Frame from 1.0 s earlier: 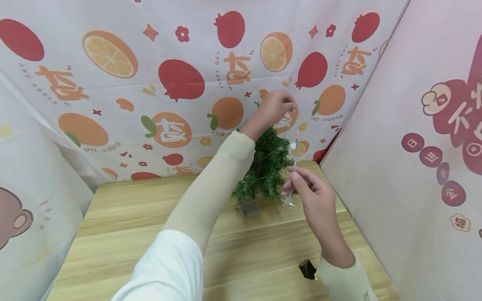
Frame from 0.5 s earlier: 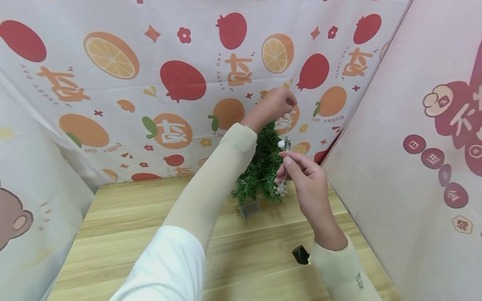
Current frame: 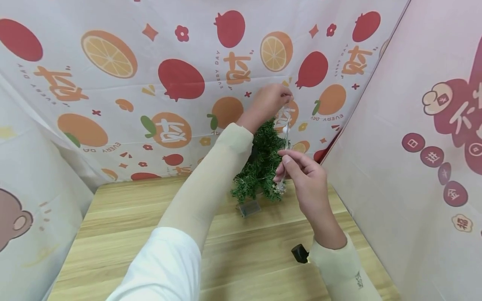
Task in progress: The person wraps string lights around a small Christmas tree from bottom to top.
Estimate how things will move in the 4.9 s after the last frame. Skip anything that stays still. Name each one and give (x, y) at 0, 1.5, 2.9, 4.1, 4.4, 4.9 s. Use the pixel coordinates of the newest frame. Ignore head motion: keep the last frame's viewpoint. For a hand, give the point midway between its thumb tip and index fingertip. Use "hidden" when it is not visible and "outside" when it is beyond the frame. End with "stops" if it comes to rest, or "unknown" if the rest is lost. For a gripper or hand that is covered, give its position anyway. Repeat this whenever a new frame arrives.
string lights with white ball bulbs: (287, 142) (257, 138) (239, 141) (243, 146) (244, 152) (249, 158)
left hand: (281, 99) (245, 95) (244, 102) (227, 125) (228, 149) (239, 173)
right hand: (269, 156) (241, 156) (214, 167) (223, 170) (229, 174) (238, 176)

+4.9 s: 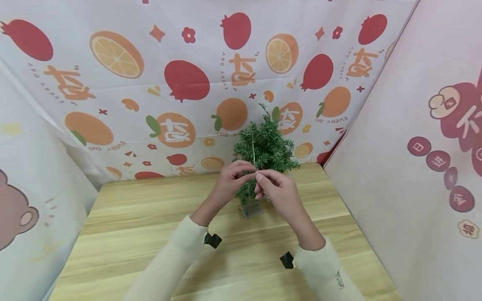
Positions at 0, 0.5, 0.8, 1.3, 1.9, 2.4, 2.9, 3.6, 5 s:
string lights with white ball bulbs: (254, 160) (259, 169) (262, 167) (266, 154) (270, 140) (270, 132) (263, 123) (263, 128) (264, 144)
left hand: (243, 174) (244, 173) (244, 168) (248, 156) (254, 139) (255, 128) (250, 120) (250, 122) (247, 138)
right hand: (242, 177) (264, 171) (277, 159) (285, 131) (269, 104) (253, 103) (246, 113) (251, 126) (253, 146)

